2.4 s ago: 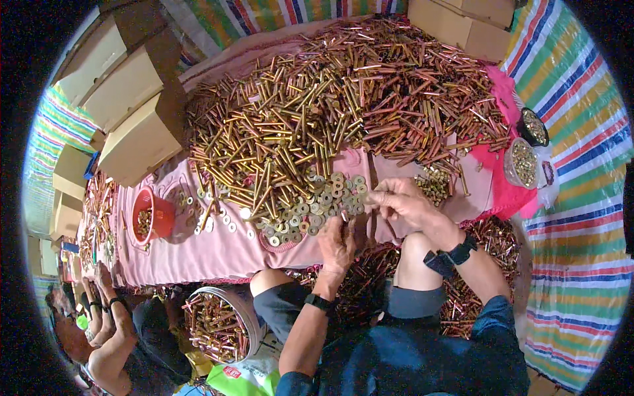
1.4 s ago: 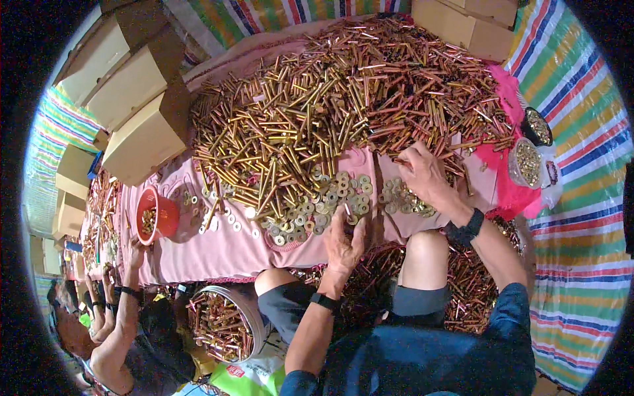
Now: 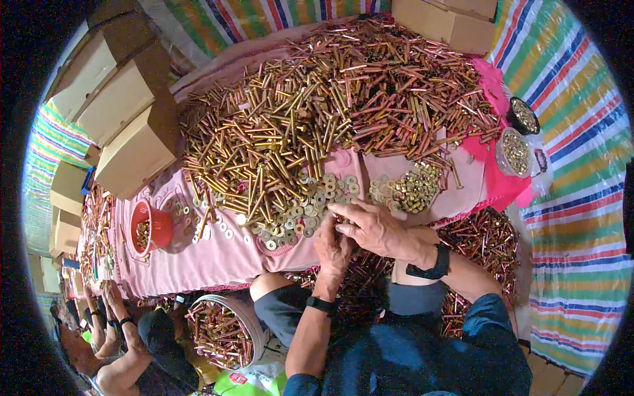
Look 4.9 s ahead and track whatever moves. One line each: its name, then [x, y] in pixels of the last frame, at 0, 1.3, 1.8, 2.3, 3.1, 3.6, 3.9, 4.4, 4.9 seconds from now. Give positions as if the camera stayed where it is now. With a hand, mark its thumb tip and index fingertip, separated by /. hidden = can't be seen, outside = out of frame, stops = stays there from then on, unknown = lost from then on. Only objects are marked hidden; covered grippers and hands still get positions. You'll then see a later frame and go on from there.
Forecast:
handful of gold bolts: hidden hidden hidden hidden hidden hidden hidden [335, 207] [325, 233]
left hand: [344, 226]/[335, 211] [347, 229]/[341, 214] [346, 232]/[343, 222] [346, 231]/[341, 223] [346, 233]/[345, 225] [350, 247]/[357, 234] [353, 243]/[356, 230] [340, 229]/[330, 211] [336, 232]/[331, 216]
right hand: [344, 224]/[336, 208] [345, 212]/[338, 207] [340, 219]/[336, 211] [338, 222]/[337, 210] [327, 194]/[346, 196] [308, 172]/[329, 172] [312, 167]/[324, 172] [342, 216]/[363, 213] [387, 182]/[386, 182]

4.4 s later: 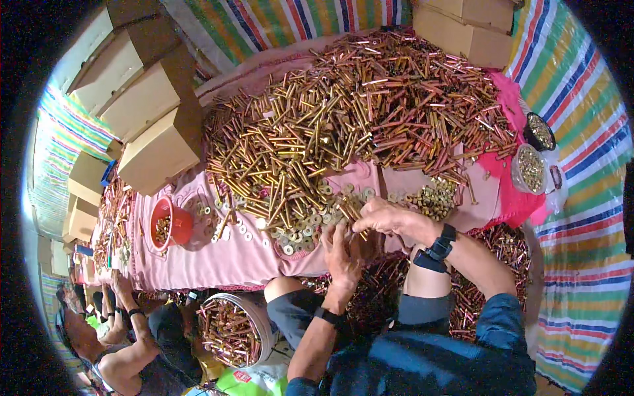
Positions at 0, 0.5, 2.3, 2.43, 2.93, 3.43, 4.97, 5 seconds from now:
handful of gold bolts: [353, 217] [342, 241] [353, 245] stops
left hand: [357, 238]/[348, 220] [352, 240]/[349, 225] [367, 236]/[363, 236] stops
right hand: [359, 225]/[380, 224] [404, 195]/[403, 195] [416, 172]/[417, 168] [416, 170]/[416, 162] [402, 198]/[401, 195] [363, 223]/[358, 209] [371, 224]/[365, 218] [371, 224]/[365, 218]

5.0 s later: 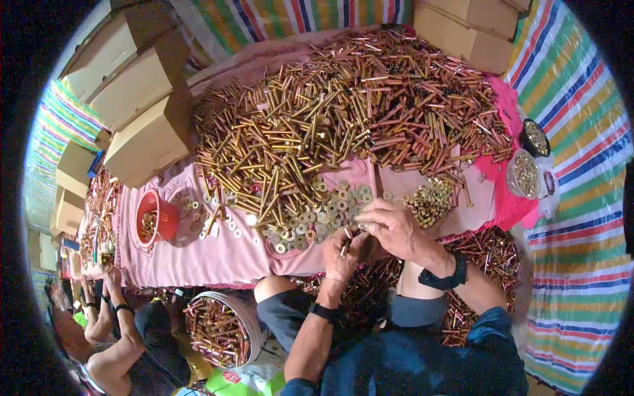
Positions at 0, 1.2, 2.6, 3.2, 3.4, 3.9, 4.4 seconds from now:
left hand: [365, 235]/[359, 232] [361, 234]/[351, 240] [354, 232]/[353, 228] [346, 230]/[344, 224] [347, 229]/[346, 223] [348, 230]/[347, 227] [355, 230]/[352, 223]
right hand: [367, 224]/[361, 218] [355, 234]/[366, 223] [403, 183]/[393, 166] [412, 185]/[400, 171] [412, 183]/[400, 173] [398, 179]/[395, 169] [379, 199]/[383, 198]

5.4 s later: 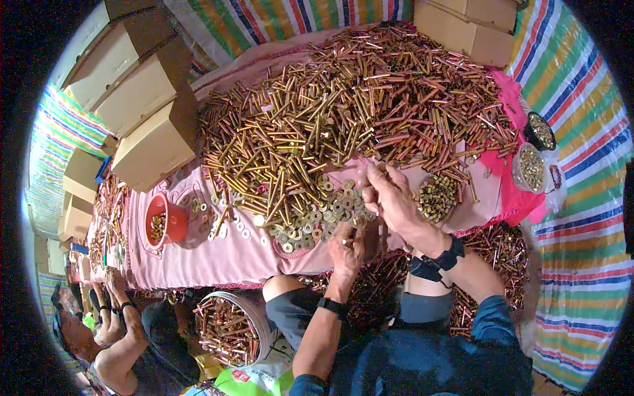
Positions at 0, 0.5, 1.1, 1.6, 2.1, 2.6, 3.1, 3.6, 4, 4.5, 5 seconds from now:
right hand: [370, 169]/[362, 181] [362, 172]/[351, 184] [344, 227]/[344, 208] [414, 203]/[420, 202] [366, 217]/[365, 209] [362, 224]/[355, 213] [361, 227]/[355, 215] [356, 225]/[362, 219] [357, 226]/[357, 215] [358, 226]/[357, 217] [357, 230]/[361, 221]

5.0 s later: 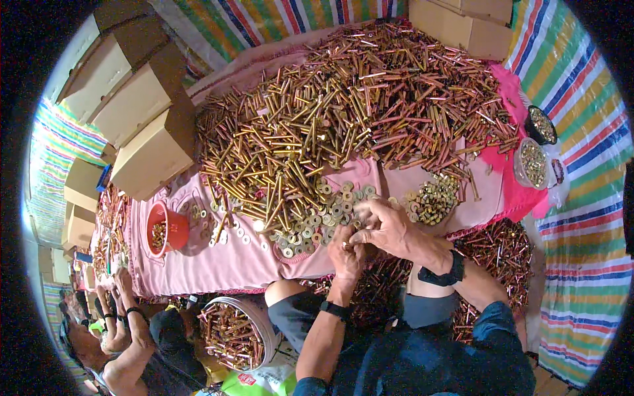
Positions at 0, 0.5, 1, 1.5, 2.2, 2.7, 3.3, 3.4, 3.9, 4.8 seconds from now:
handful of gold bolts: [348, 244] [350, 244] [340, 243] [344, 240] [358, 239] [356, 235] [356, 230] [354, 231] stops
copper-colored metal sleeve: hidden hidden hidden hidden hidden hidden [379, 198] [360, 210] [356, 230] hidden
left hand: [363, 234]/[357, 228] [362, 237]/[358, 228] [357, 229]/[356, 225] [360, 235]/[345, 218] [367, 237]/[364, 228] [368, 234]/[362, 231] [367, 232]/[359, 222] [366, 231]/[362, 223] [361, 235]/[355, 226] [359, 231]/[356, 227]
right hand: [358, 233]/[361, 223] [354, 237]/[365, 223] [375, 223]/[375, 218] [396, 200]/[400, 195] [355, 224]/[359, 223] [400, 180]/[402, 175] [381, 184]/[385, 183] [369, 195]/[372, 194] [361, 234]/[363, 222] [415, 196]/[420, 191]

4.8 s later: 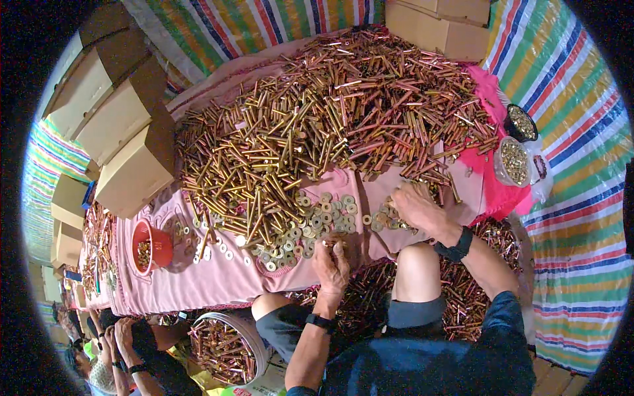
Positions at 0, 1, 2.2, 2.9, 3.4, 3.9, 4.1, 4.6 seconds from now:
left hand: [338, 242]/[334, 239] [343, 242]/[338, 239] [347, 250]/[343, 243] [348, 251]/[345, 240] [346, 252]/[342, 244] [346, 253]/[343, 243] [346, 254]/[343, 244] [350, 255]/[348, 246]
right hand: [392, 203]/[397, 198] [343, 238]/[338, 232] [341, 240]/[343, 230] [340, 242]/[346, 233] [334, 246]/[342, 237] [331, 254]/[341, 238] [335, 248]/[341, 233] [332, 252]/[345, 240]

